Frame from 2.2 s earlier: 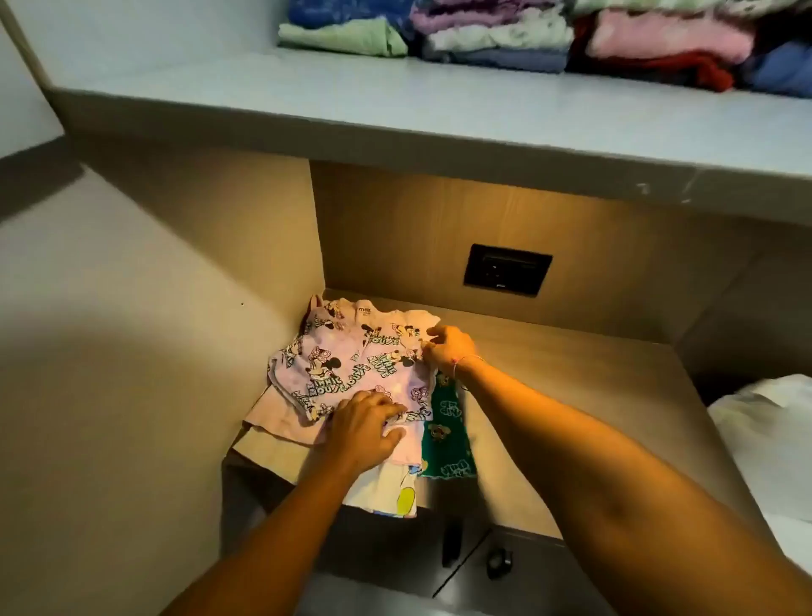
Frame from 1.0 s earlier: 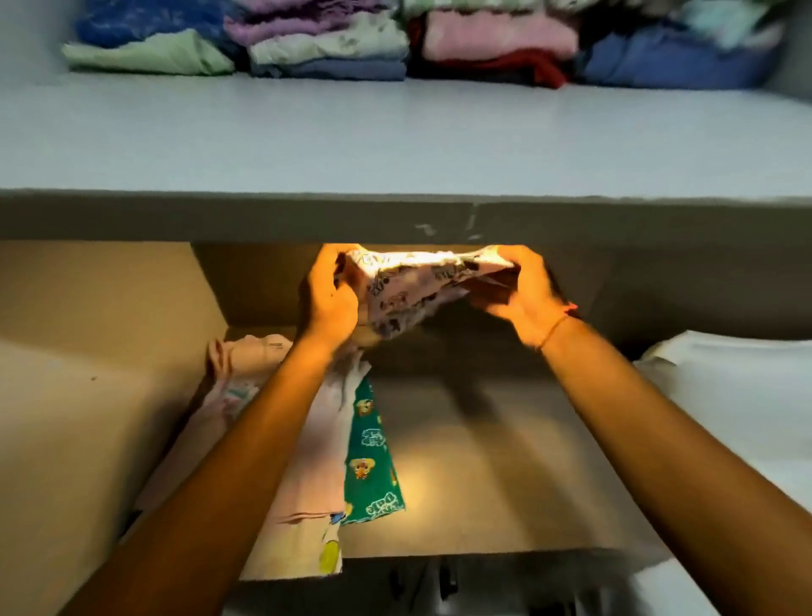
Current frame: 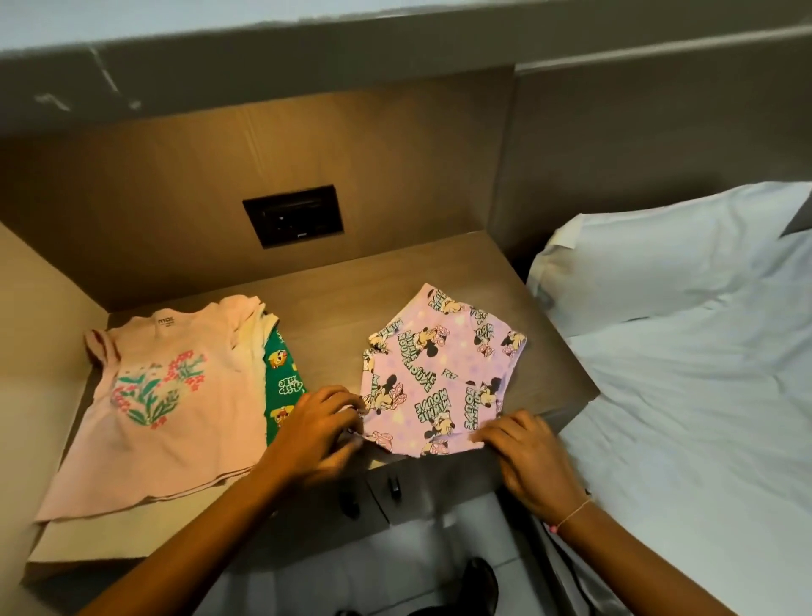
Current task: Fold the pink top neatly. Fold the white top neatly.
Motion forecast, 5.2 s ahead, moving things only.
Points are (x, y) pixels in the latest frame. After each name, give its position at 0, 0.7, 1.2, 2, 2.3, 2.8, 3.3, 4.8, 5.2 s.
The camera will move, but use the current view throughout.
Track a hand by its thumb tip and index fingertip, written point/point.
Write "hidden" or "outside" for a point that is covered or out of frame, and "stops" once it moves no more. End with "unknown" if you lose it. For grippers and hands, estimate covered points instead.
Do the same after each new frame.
lilac Minnie Mouse print top: (438, 375) (469, 378) (410, 378) (392, 405) (398, 394) (405, 387) (536, 345) hidden hidden
pink floral top: (159, 406) (159, 406) (159, 406) (159, 406) (159, 406) (159, 406) (159, 406) (94, 411) (54, 406)
left hand: (363, 439)/(363, 432) (446, 320)/(438, 304) (379, 389)/(386, 369) (367, 399)/(361, 378) (384, 371)/(362, 358) (387, 393)/(380, 392) (507, 343)/(487, 328) (169, 504)/(170, 494) (96, 503)/(93, 490)
right hand: (487, 450)/(477, 436) (521, 395)/(526, 375) (445, 425)/(427, 408) (428, 406)/(430, 391) (427, 398)/(443, 366) (420, 399)/(426, 382) (533, 365)/(555, 342) (232, 346)/(221, 335) (198, 303)/(199, 304)

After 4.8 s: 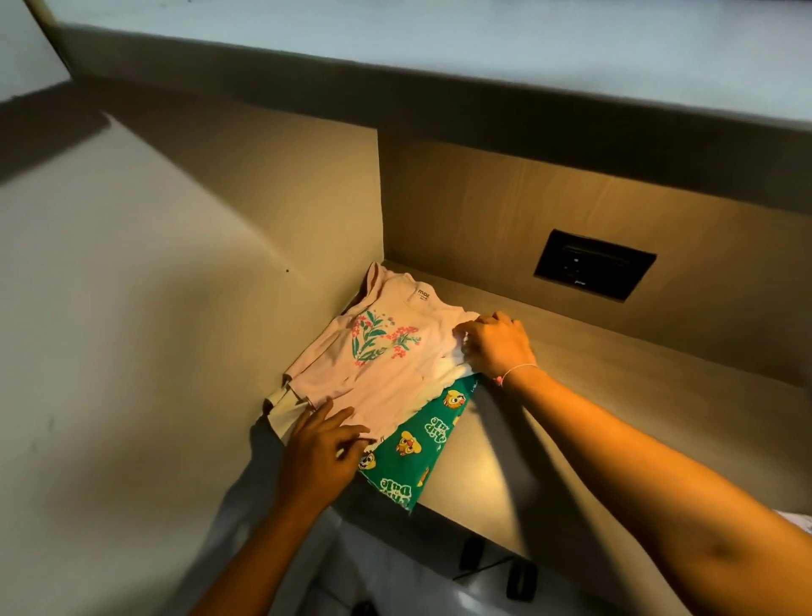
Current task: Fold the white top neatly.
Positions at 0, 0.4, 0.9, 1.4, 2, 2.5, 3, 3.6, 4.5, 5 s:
pink floral top: (381, 349) (378, 336) (506, 359) (659, 374) (606, 471) (598, 526) (587, 499) (592, 497) (608, 498) (626, 481)
left hand: (362, 442)/(366, 434) (333, 409)/(336, 398) (407, 255)/(414, 253) (521, 366)/(540, 366) (474, 489)/(473, 478) (456, 484)/(463, 484) (523, 395)/(521, 389) (529, 407)/(534, 400) (592, 382)/(592, 377) (600, 468)/(611, 444)
right hand: (464, 346)/(459, 330) (471, 298)/(470, 300) (664, 265)/(652, 264) outside/(804, 437) outside/(683, 605) outside (724, 523)/(732, 509) (687, 520)/(689, 505) (666, 569)/(677, 568) (653, 605)/(662, 562)

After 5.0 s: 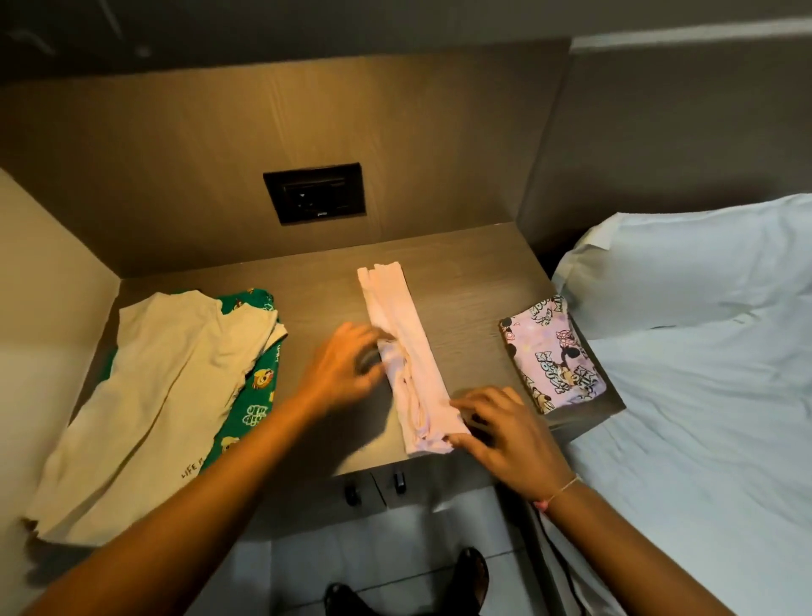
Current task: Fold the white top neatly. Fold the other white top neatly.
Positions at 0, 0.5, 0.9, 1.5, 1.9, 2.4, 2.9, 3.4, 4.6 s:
pink floral top: (409, 359) (404, 384) (406, 411) (395, 375) (394, 374) (492, 337) (579, 346) (561, 363) (540, 335)
white top with colorful print: (159, 406) (159, 406) (159, 406) (159, 406) (159, 406) (159, 406) (159, 406) (159, 406) (144, 366)
left hand: (391, 361)/(393, 337) (405, 468)/(409, 455) (380, 431)/(391, 431) (380, 358)/(362, 371) (377, 359)/(373, 369) (464, 333)/(446, 315) (557, 364)/(533, 313) (462, 352)/(444, 311) (26, 497)/(21, 496)
right hand: (452, 436)/(451, 400) (457, 459)/(443, 440) (431, 407)/(431, 390) (418, 354)/(427, 354) (404, 365)/(413, 369) (503, 332)/(518, 308) (566, 343)/(576, 307) (530, 315)/(531, 282) (227, 298)/(221, 301)

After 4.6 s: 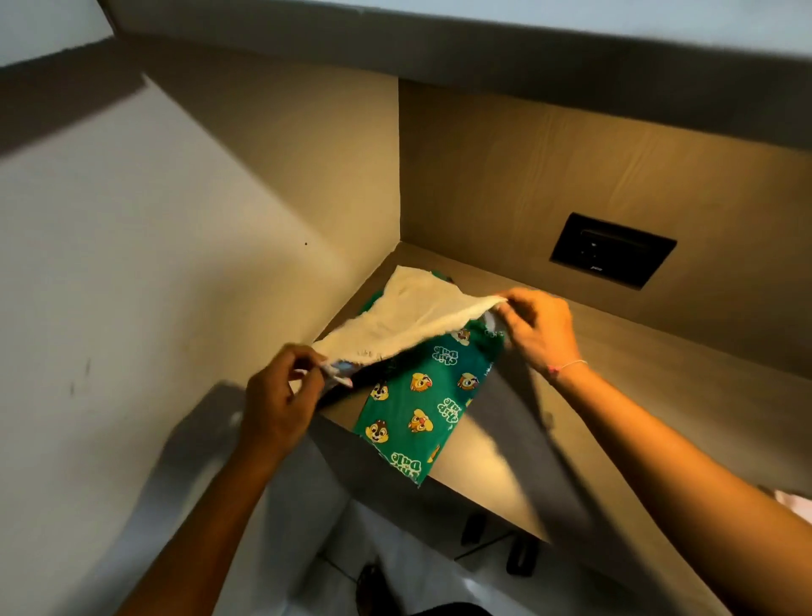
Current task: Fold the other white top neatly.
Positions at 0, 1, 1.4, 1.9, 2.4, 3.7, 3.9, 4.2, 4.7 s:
white top with colorful print: (403, 318) (585, 436) (564, 433) (577, 436) (593, 467) (580, 461) (583, 459) (576, 469) (573, 462)
left hand: (322, 367)/(323, 364) (476, 422)/(491, 426) (515, 388)/(511, 350) (464, 483)/(467, 456) (466, 452)/(467, 457) (525, 387)/(526, 376) (525, 380)/(529, 374) (498, 407)/(506, 407) (515, 376)/(517, 372)
right hand: (496, 304)/(488, 302) (688, 548)/(667, 532) (658, 440)/(680, 412) (640, 589)/(648, 559) outside/(688, 614) (673, 474)/(680, 464) (679, 475)/(693, 467) (698, 531)/(686, 520) (678, 515)/(687, 511)

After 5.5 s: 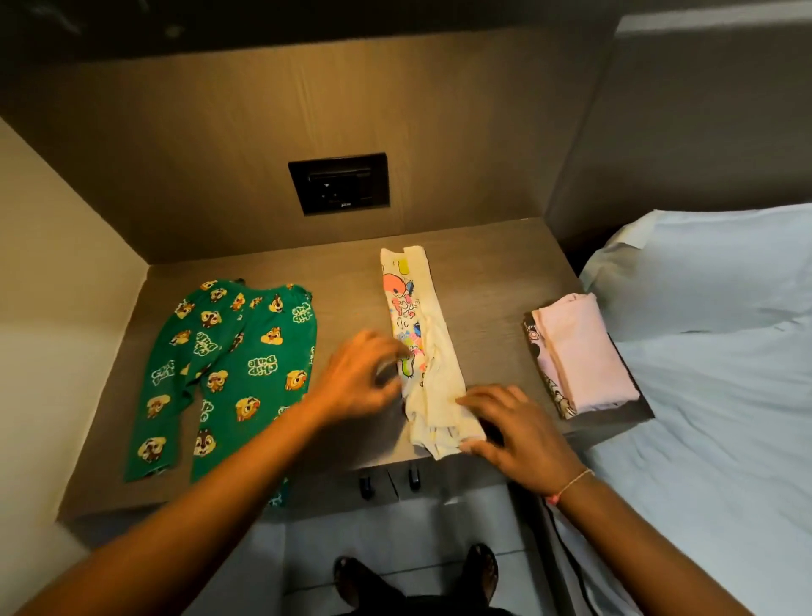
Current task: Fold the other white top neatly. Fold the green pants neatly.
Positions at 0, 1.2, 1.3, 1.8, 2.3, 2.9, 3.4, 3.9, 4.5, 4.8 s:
white top with colorful print: (425, 353) (420, 366) (419, 365) (414, 363) (517, 328) (625, 352) (601, 354) (566, 352) stops
green cartoon print pants: (228, 368) (228, 368) (228, 368) (228, 368) (228, 368) (228, 368) (228, 368) (225, 377) (253, 364) (297, 359)
left hand: (404, 380)/(412, 353) (401, 309)/(391, 310) (396, 316)/(381, 327) (407, 355)/(400, 361) (492, 345)/(453, 272) (586, 381)/(566, 305) (550, 373)/(528, 312) (255, 496)/(250, 477) (179, 426)/(187, 417) (177, 412)/(169, 376)
right hand: (462, 446)/(460, 403) (436, 315)/(447, 314) (442, 310)/(454, 314) (428, 358)/(438, 361) (534, 331)/(556, 296) (604, 338)/(615, 296) (588, 330)/(595, 285) (322, 326)/(296, 306) (367, 323)/(364, 322) (382, 281)/(380, 282)

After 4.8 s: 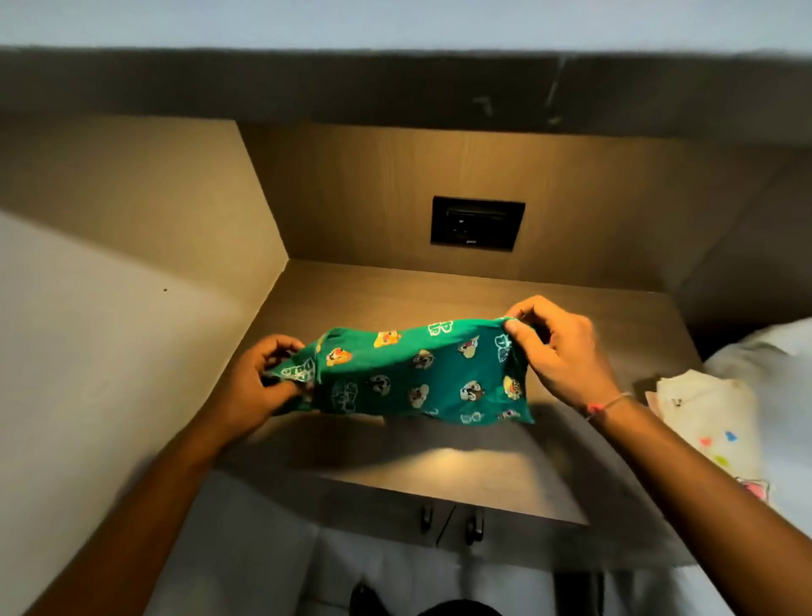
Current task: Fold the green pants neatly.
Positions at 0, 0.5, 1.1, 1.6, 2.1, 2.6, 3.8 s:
green cartoon print pants: (412, 372) (451, 217) (482, 403) (486, 394) (487, 396) (484, 392) (491, 399)
left hand: (300, 389)/(303, 357) (290, 188)/(295, 153) (370, 361)/(387, 359) (469, 348)/(475, 320) (360, 419)/(332, 413) (346, 396)/(334, 393) (345, 403)/(351, 403)
right hand: (511, 322)/(507, 322) (628, 165)/(618, 169) (558, 460)/(559, 453) (540, 468)/(554, 429) (533, 512)/(532, 492) (535, 513)/(532, 488) (547, 510)/(542, 489)

